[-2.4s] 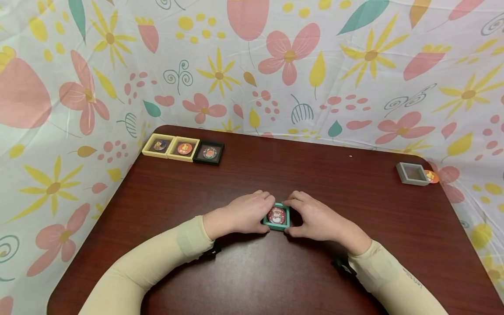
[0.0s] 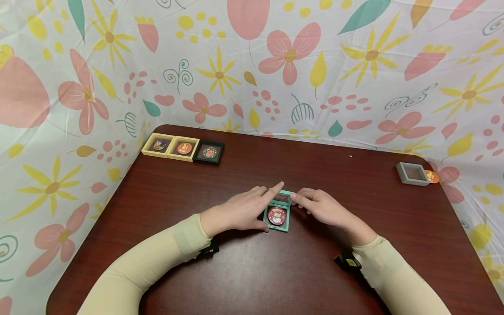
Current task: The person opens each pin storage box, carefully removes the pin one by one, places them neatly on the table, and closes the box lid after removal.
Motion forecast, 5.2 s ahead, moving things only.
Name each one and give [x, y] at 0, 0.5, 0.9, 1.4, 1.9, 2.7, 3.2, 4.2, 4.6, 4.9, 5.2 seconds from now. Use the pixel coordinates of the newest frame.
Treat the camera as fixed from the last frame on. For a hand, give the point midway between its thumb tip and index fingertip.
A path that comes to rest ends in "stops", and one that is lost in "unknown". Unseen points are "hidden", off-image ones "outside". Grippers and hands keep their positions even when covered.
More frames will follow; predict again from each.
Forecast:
red and white round pin: [276, 216] [276, 216] [276, 216] [276, 214] [276, 215] [275, 214] [277, 216] [309, 197] [340, 176] [359, 172] [368, 174]
right hand: [302, 201] [303, 189] [292, 207] [286, 214] [285, 218] [284, 218] [287, 219] [317, 201] [346, 179] [366, 174] [375, 175]

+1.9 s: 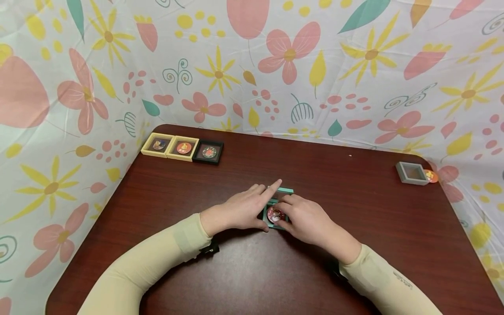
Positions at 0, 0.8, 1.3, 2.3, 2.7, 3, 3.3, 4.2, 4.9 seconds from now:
red and white round pin: [276, 214] [275, 214] [277, 215] [309, 197] [339, 175] [359, 171] [367, 174] [381, 169] [387, 169]
right hand: [284, 217] [284, 218] [287, 219] [317, 201] [346, 179] [365, 174] [374, 175] [388, 172] [394, 171]

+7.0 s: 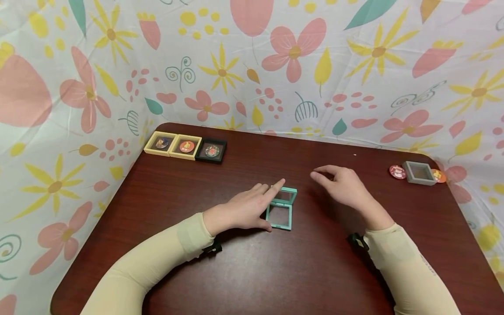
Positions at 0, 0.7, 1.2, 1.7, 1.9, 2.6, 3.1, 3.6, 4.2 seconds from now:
right hand: [321, 173] [304, 188] [303, 191] [301, 195] [299, 200] [295, 211] stops

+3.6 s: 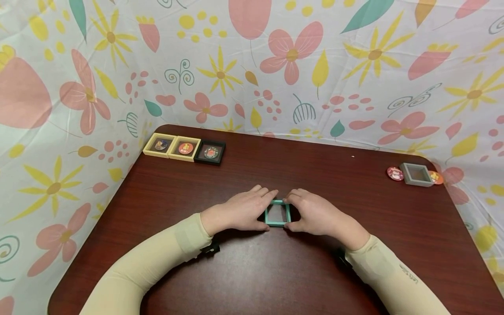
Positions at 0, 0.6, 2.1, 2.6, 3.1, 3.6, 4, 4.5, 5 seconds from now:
teal pin storage box: [277, 214] [277, 213] [277, 213] [277, 213] [281, 213] [321, 187] [359, 172] [373, 169] [376, 170]
left hand: [282, 211] [282, 210] [223, 153] stops
right hand: [293, 215] [291, 214] [291, 215] [291, 215] [294, 213] [334, 188] [370, 174] [385, 170] [389, 169]

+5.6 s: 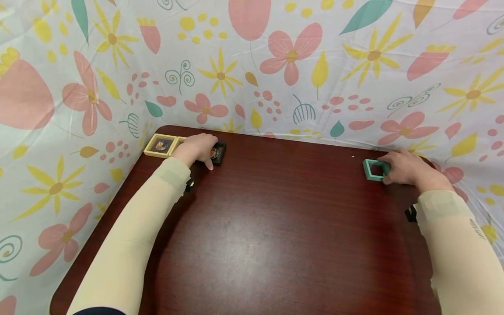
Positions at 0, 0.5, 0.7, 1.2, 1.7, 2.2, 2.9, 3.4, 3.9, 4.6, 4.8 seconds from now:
black pin storage box: [217, 153] [240, 166] [252, 176] [277, 203] [278, 209] [277, 209] stops
dark round pin with red center: [214, 152] [238, 165] [251, 175] [276, 203] [277, 209] [276, 209] stops
left hand: [224, 155] [249, 168] [261, 179] [282, 210] [283, 218] [285, 211] [281, 209] [277, 209] [274, 209] [273, 213] [273, 215]
right hand: [390, 169] [390, 169] [390, 169] [390, 169] [390, 169] [389, 169] [361, 164] [307, 193] [289, 211] stops

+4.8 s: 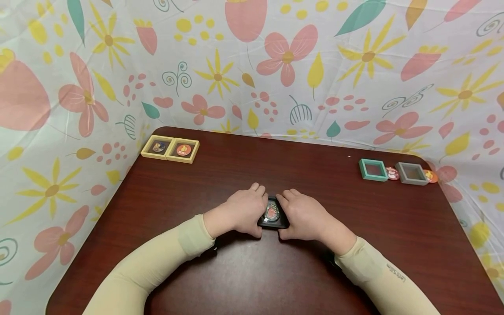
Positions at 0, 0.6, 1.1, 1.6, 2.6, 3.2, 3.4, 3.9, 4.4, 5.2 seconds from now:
black pin storage box: [272, 213] [273, 212] [271, 213] [270, 212] [271, 212] [273, 209] [272, 208] [272, 206] [272, 202] [271, 200]
left hand: [271, 215] [271, 216] [270, 215] [270, 213] [274, 206] [274, 204] [274, 203] [275, 203] [274, 199] [273, 198]
right hand: [287, 214] [287, 213] [287, 212] [286, 208] [292, 199] [295, 189] [295, 189] [294, 185] [290, 196] [289, 201]

